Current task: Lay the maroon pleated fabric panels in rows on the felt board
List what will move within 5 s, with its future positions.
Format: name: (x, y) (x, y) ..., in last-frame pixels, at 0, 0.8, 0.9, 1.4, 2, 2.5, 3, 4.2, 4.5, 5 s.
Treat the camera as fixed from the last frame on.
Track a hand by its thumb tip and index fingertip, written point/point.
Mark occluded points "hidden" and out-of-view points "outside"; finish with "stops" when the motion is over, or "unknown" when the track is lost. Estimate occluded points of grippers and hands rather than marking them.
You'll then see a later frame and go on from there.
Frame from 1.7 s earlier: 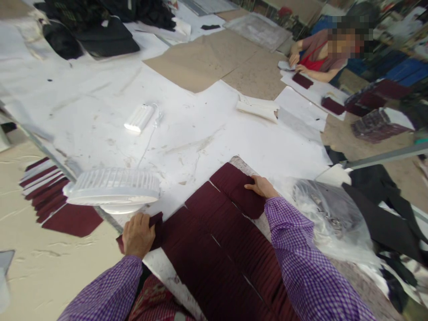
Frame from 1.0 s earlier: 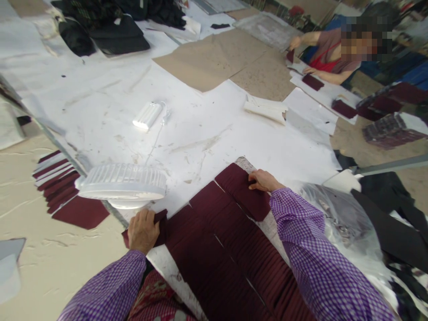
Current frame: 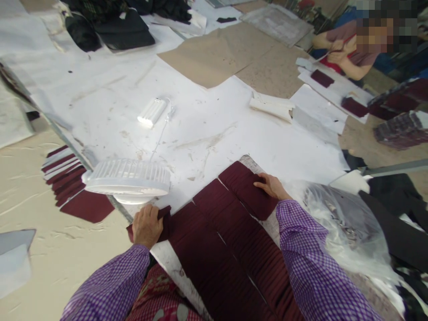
maroon fabric panel: (261, 199) (260, 199) (260, 199) (262, 200) (262, 200) (262, 200) (262, 201) (265, 198) (277, 186) (267, 206)
right hand: (255, 183)/(256, 178) (256, 184)/(255, 175) (255, 184)/(253, 176) (259, 187)/(263, 182) (263, 191)/(264, 180) (263, 192)/(263, 190) (267, 193)/(269, 192) (272, 192)/(273, 192) (283, 183)/(281, 176) (269, 196)/(268, 200)

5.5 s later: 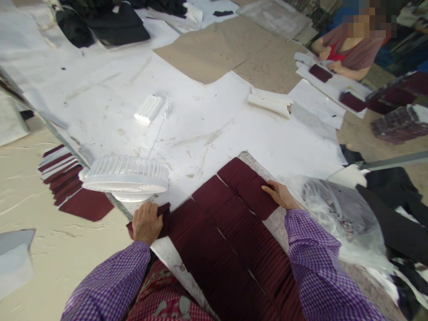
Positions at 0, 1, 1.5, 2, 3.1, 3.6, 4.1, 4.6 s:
right hand: (262, 186)/(264, 190) (262, 185)/(256, 180) (263, 184)/(248, 173) (261, 183)/(250, 180) (267, 192)/(273, 198) (268, 193)/(274, 198) (268, 194)/(273, 198) (260, 184)/(255, 179)

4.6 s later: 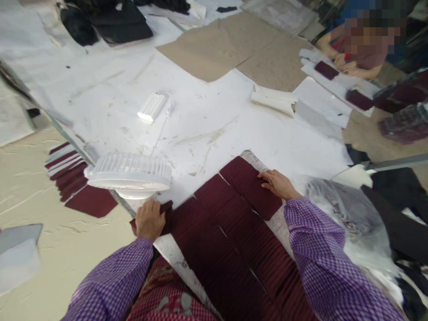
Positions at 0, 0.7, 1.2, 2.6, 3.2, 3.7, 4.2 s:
small bunch of maroon fabric panels: (156, 219) (156, 220) (156, 219) (152, 227) hidden hidden outside
right hand: (262, 184)/(258, 178) (260, 181)/(260, 181) (242, 184)/(245, 171) (230, 247)/(229, 229) unknown

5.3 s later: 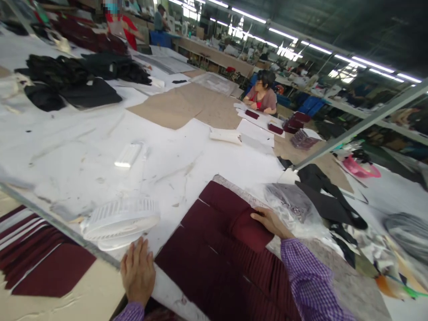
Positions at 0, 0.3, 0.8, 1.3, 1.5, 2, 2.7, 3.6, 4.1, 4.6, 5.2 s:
small bunch of maroon fabric panels: (252, 230) (241, 211) stops
left hand: (152, 253)/(147, 239) (151, 252)/(148, 237) (152, 251)/(150, 236) (152, 251)/(149, 236) (152, 252)/(149, 236) (152, 251)/(149, 236) (151, 251)/(149, 236) (151, 252)/(148, 236) (151, 251)/(147, 237) (219, 213)/(224, 207) (226, 207)/(231, 203)
right hand: (250, 214)/(252, 219) (237, 199)/(241, 202) (237, 199)/(240, 200) (238, 199)/(240, 200) (239, 200)/(241, 198) (239, 200)/(243, 200) (240, 200)/(243, 200) (251, 210)/(254, 206) stops

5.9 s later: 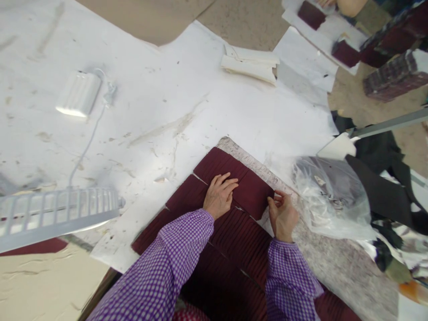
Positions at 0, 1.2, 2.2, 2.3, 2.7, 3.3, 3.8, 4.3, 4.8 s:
small bunch of maroon fabric panels: (254, 194) (266, 193) (260, 198) (261, 198) (260, 197) (256, 194) stops
left hand: (231, 192)/(240, 186) (230, 193)/(240, 188) (231, 193)/(241, 189) (231, 193)/(241, 189) (242, 197)/(241, 189) (234, 189)/(239, 179) (229, 186)/(235, 175) (236, 190)/(235, 174) (230, 191)/(235, 186)
right hand: (271, 197)/(275, 191) (291, 190)/(294, 184) (276, 199)/(271, 194) (277, 199)/(272, 193) (275, 199)/(270, 194) (251, 193)/(251, 180) (231, 182)/(239, 168) (257, 186)/(265, 174) (246, 193)/(245, 180)

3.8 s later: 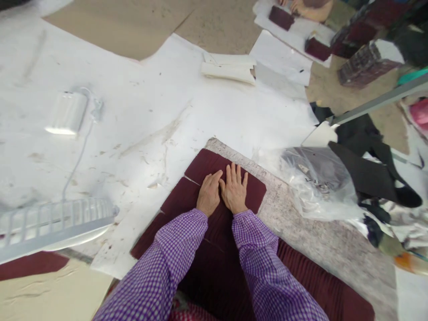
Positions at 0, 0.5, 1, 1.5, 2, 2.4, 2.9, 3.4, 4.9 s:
left hand: (218, 184)/(223, 172) (224, 187)/(222, 171) (220, 188)/(224, 183) stops
right hand: (220, 179)/(227, 165) (244, 180)/(251, 168) (235, 188)/(234, 176) (232, 192)/(235, 186) (249, 183)/(252, 183) (250, 184)/(255, 186) (251, 186)/(257, 187) (252, 185)/(256, 187) (242, 177)/(236, 170)

